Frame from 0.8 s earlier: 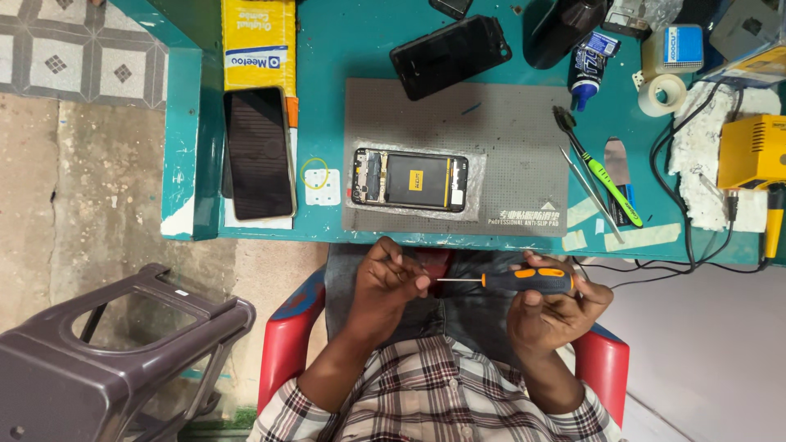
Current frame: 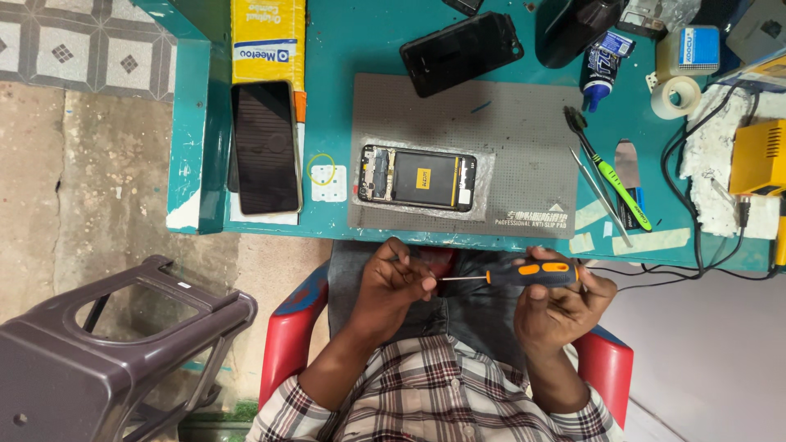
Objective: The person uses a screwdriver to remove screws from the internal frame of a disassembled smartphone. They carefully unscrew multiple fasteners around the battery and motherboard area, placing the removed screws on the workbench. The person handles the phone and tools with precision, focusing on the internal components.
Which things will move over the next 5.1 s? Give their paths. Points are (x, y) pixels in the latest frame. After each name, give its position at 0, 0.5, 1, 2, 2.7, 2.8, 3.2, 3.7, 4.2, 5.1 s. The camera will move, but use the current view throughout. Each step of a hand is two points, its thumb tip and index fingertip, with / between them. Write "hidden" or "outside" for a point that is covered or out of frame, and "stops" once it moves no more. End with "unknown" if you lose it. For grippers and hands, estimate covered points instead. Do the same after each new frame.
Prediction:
black and orange screwdriver: (517, 274) (533, 251) (538, 135) (503, 162) (494, 163) (492, 163) (494, 158) (489, 148) (496, 153) (506, 161)
left hand: (430, 281)/(407, 264) (451, 276)/(425, 258) (455, 174)/(441, 138) (456, 184)/(466, 135) (457, 184)/(460, 136) (457, 183)/(461, 135) (455, 187)/(459, 133) (469, 205)/(468, 161) stops
right hand: (537, 290)/(583, 272) (553, 256)/(594, 237) (518, 153)/(588, 113) (487, 175)/(525, 142) (484, 179)/(514, 145) (483, 180)/(510, 147) (483, 175)/(508, 135) (493, 179)/(512, 148) (484, 174)/(522, 142) (484, 177)/(534, 148)

